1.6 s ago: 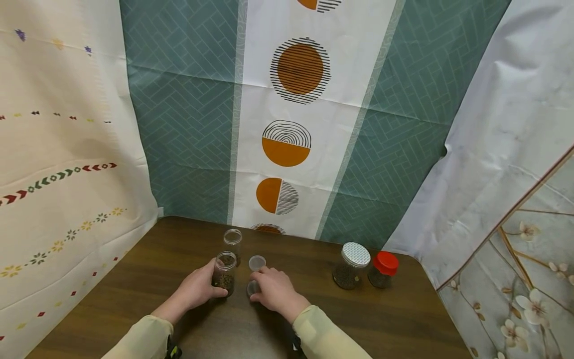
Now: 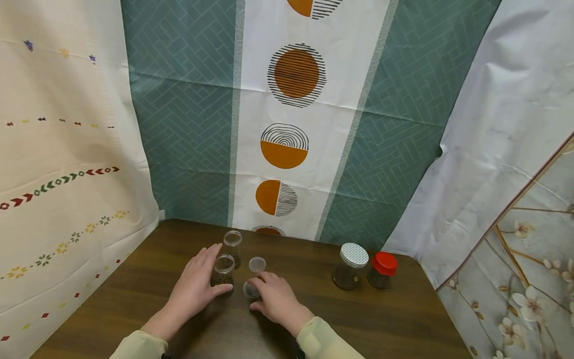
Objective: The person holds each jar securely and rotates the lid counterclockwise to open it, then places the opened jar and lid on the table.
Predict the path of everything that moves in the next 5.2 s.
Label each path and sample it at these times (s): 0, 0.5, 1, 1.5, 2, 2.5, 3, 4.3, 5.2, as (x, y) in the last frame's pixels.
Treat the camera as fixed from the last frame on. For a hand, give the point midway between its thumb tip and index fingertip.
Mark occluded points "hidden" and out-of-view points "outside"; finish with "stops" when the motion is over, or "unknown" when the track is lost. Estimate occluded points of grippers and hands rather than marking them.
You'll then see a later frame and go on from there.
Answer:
left hand: (223, 266) (237, 271) (249, 284) (251, 287) unknown
right hand: (246, 296) (256, 298) (268, 300) (279, 305) (290, 300) (307, 295) (322, 287) (335, 277) (346, 270)

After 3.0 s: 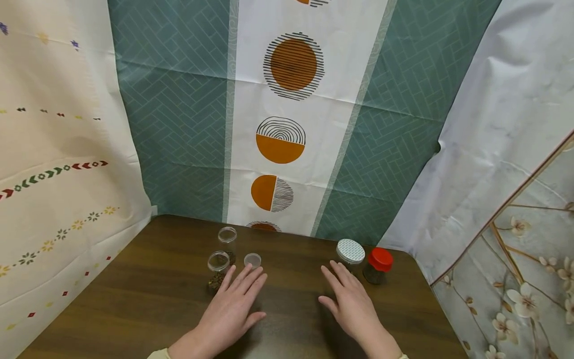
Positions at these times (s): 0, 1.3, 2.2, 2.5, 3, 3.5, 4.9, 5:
large clear glass jar: (345, 267) (345, 267) (342, 267) (343, 267) (339, 267) (332, 268) (311, 278) (310, 278)
white checkered jar lid: (351, 250) (351, 250) (350, 249) (351, 249) (346, 250) (338, 251) (317, 258) (316, 259)
left hand: (264, 296) (264, 299) (282, 288) (287, 285) stops
right hand: (319, 285) (332, 274) (343, 267) (345, 267) (341, 269) (334, 271) (315, 281) (314, 282)

